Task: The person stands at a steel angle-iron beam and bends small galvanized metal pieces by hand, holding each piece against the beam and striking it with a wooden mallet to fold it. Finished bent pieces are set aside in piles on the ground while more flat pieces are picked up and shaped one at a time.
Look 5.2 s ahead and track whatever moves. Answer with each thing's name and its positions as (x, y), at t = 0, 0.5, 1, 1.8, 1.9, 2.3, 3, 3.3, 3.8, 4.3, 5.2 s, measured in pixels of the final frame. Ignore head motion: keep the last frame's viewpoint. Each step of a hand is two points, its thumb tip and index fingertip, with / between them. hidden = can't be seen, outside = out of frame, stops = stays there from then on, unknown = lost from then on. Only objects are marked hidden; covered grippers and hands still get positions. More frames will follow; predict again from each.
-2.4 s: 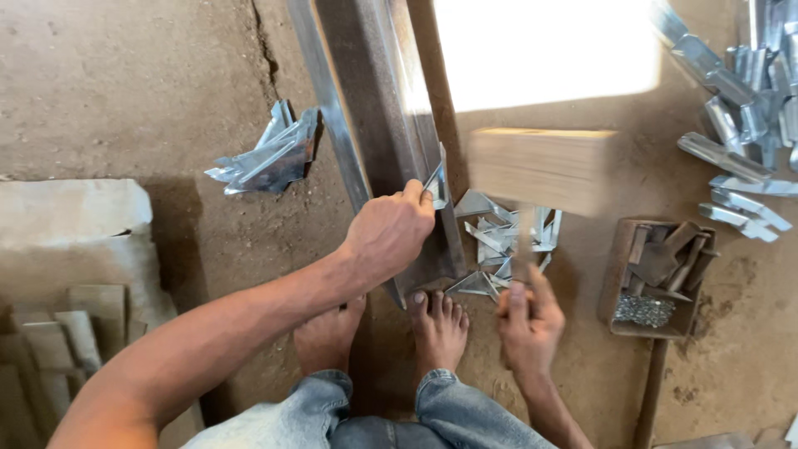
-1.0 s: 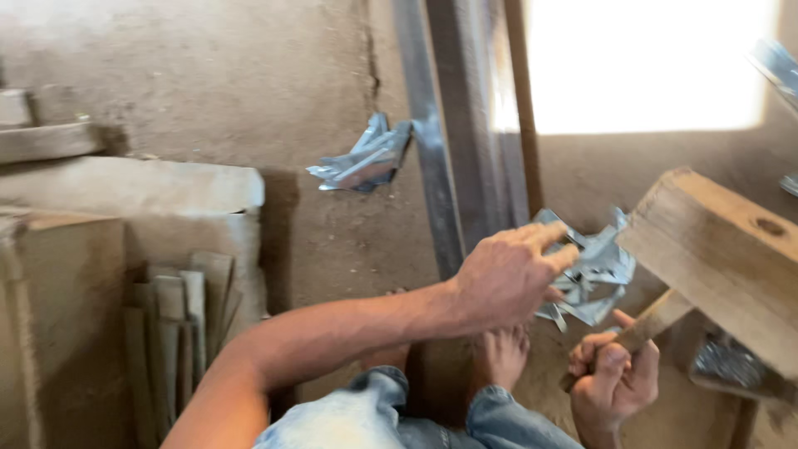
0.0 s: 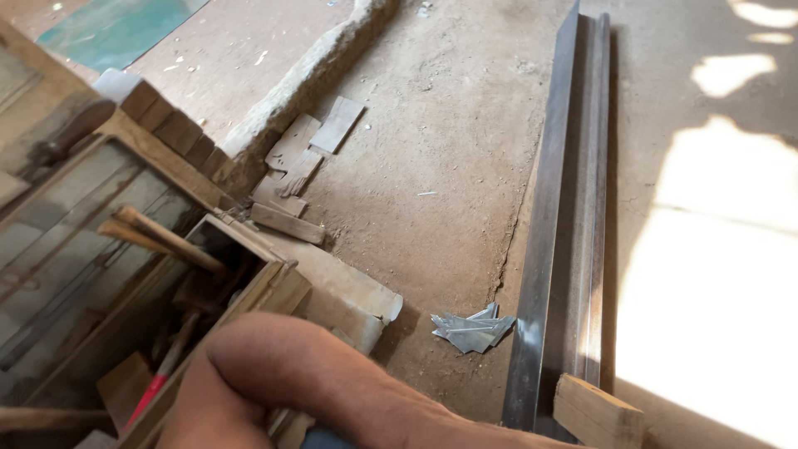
wooden mallet: hidden hidden hidden (604, 445) (604, 444) outside outside outside outside outside outside
triangular galvanized metal piece: hidden hidden hidden hidden (489, 354) (516, 411) (519, 412) (519, 411) (520, 410) (513, 413) (518, 405)
left hand: outside outside (593, 327)/(591, 324) (463, 351)/(474, 339) (479, 363)/(484, 355) (516, 406)/(524, 394) (513, 414)/(522, 398) (515, 413)/(521, 404) (513, 411)/(521, 398) (510, 413)/(508, 399) (515, 411)/(499, 400)

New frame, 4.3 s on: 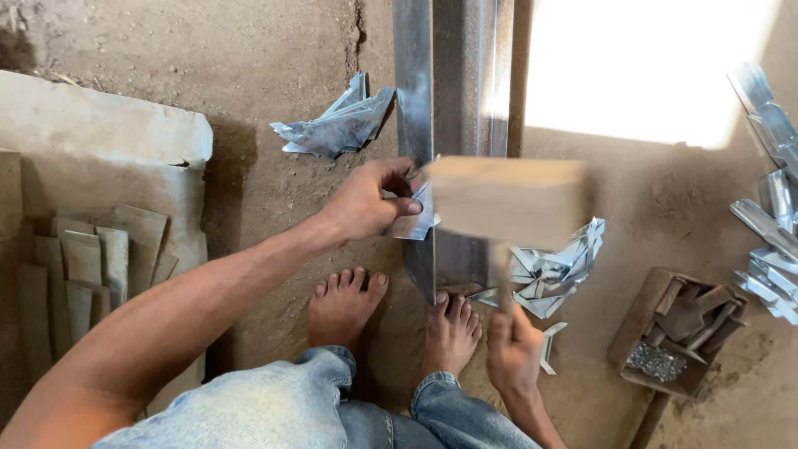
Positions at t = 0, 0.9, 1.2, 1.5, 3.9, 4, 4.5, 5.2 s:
wooden mallet: (506, 206) (609, 226) (600, 234) (637, 196) hidden (623, 221) (540, 193) (608, 219)
triangular galvanized metal piece: (420, 210) (425, 197) (445, 203) (479, 161) hidden hidden hidden hidden
left hand: (417, 210)/(413, 197) (422, 205)/(404, 197) (447, 237)/(435, 217) (466, 145)/(467, 142) (398, 157)/(405, 151) (396, 160)/(406, 159) (400, 166)/(408, 169) (401, 168)/(408, 173)
right hand: (530, 323)/(510, 325) (506, 315)/(486, 328) (528, 333)/(520, 328) (559, 332)/(580, 306) unknown

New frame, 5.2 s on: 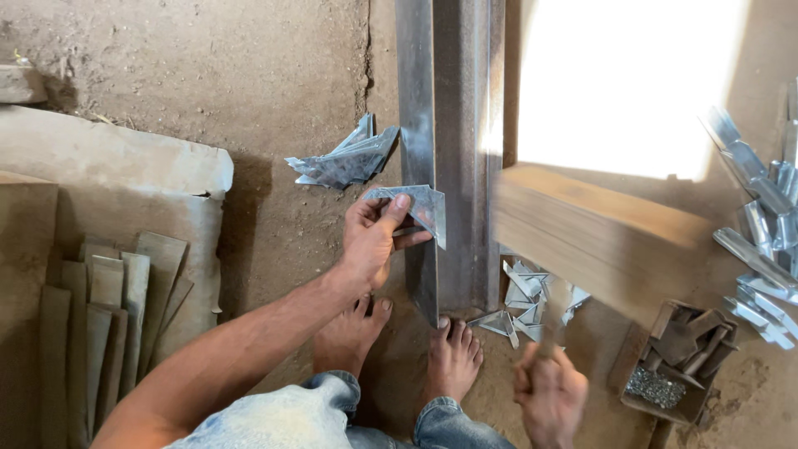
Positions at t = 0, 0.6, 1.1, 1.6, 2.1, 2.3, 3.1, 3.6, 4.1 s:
wooden mallet: (598, 246) (664, 338) (577, 205) (720, 442) (529, 208) (594, 240) (598, 205) (562, 239) (572, 246)
triangular galvanized metal piece: (420, 207) (420, 210) (421, 205) (430, 209) (426, 207) (427, 209) (497, 200) (479, 214) (480, 210)
left hand: (404, 198)/(411, 203) (406, 199)/(412, 204) (408, 193)/(410, 197) (429, 210)/(412, 176) (431, 215)/(409, 186) (430, 212)/(407, 185) (467, 233)/(488, 207) (449, 243)/(455, 229) (445, 242)/(449, 230)
right hand: (544, 361)/(525, 359) (538, 368)/(514, 360) (524, 321)/(503, 343) (668, 447)/(595, 400) (528, 327)/(492, 342) (534, 326)/(497, 343) (551, 326)/(536, 310) (526, 341)/(525, 318) (526, 341)/(527, 320)

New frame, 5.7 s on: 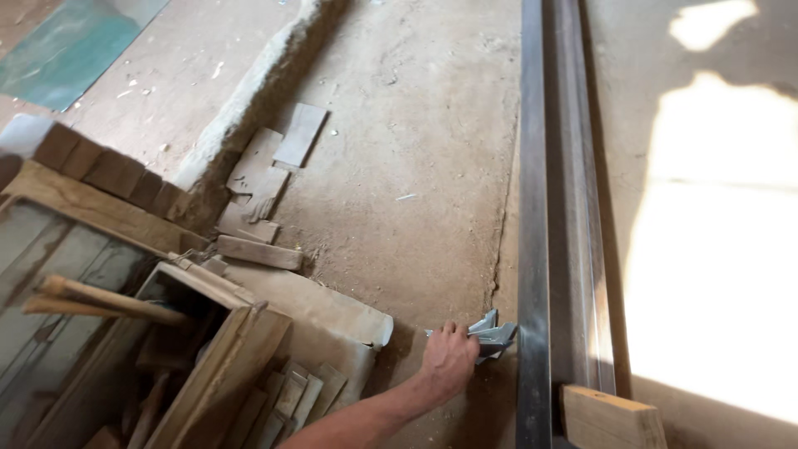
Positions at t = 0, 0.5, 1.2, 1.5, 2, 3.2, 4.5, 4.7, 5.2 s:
wooden mallet: hidden hidden outside (648, 444) outside (715, 444) (671, 432) outside outside
triangular galvanized metal piece: hidden (547, 421) (528, 426) (528, 424) (527, 423) (527, 421) (580, 399) stops
left hand: (465, 355)/(467, 345) (539, 425)/(543, 405) (527, 427)/(531, 405) (517, 425)/(529, 403) (521, 427)/(529, 403) (517, 425)/(513, 405) (578, 386)/(562, 375) (573, 388)/(555, 373) (568, 386)/(566, 374)

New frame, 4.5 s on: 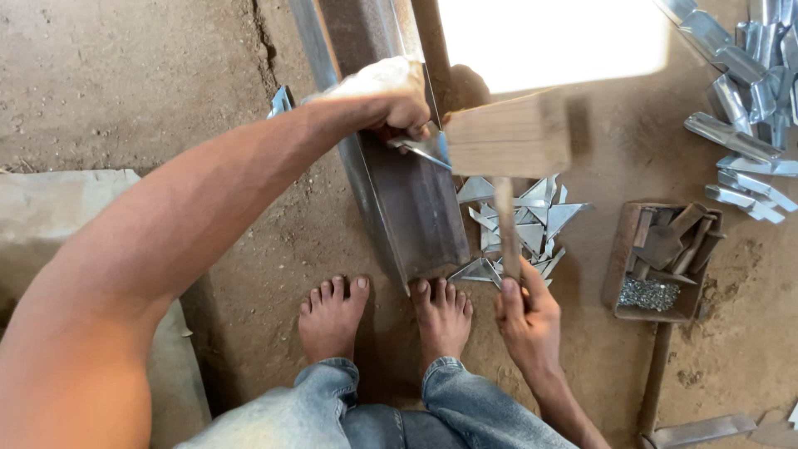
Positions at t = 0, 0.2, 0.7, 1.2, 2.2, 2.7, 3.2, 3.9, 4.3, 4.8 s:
wooden mallet: (509, 141) (626, 152) (535, 146) (506, 166) (508, 181) (571, 229) (514, 154) (462, 170) (544, 129) (513, 140)
left hand: (423, 136)/(405, 131) (419, 140)/(400, 132) (412, 141)/(408, 128) (410, 144)/(415, 132) (349, 170)/(359, 168) (350, 165)/(354, 168) (355, 163)/(358, 165) (354, 160)/(358, 158) (355, 153)/(355, 153) (369, 178)/(344, 153)
right hand: (516, 287)/(517, 259) (532, 290)/(535, 260) (514, 292)/(516, 266) (507, 288)/(517, 262) (528, 258)/(547, 244) (508, 301)/(506, 301) (519, 277)/(511, 283) (510, 276)/(498, 282) (526, 244)/(504, 267) (499, 263)/(479, 281)

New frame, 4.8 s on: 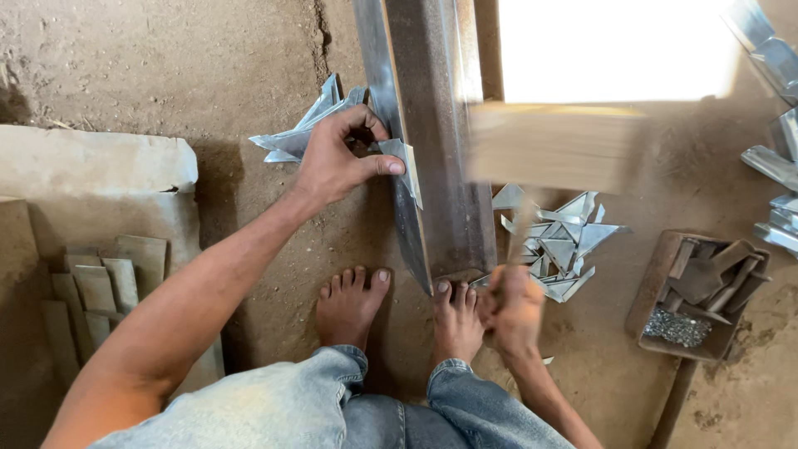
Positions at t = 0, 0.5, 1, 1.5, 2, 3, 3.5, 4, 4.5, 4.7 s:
wooden mallet: (554, 152) (591, 155) (551, 161) (525, 176) (640, 194) (553, 163) (596, 223) (619, 179) (654, 194) (685, 310)
triangular galvanized metal piece: (404, 166) (467, 146) (470, 165) (468, 166) (501, 183) hidden hidden hidden hidden hidden
left hand: (404, 174)/(381, 145) (440, 168)/(443, 146) (434, 206)/(447, 181) (431, 207)/(446, 180) (457, 228)/(480, 202) (410, 200)/(411, 176) (401, 201)/(407, 182) stops
right hand: (522, 275)/(498, 289) (537, 264)/(521, 262) (530, 289)/(539, 263) (524, 289)/(535, 266) (567, 304)/(573, 279) (520, 300)/(514, 293) (522, 304)/(522, 297) (555, 321)/(537, 305) (562, 307)/(549, 307) (559, 332)/(540, 314)

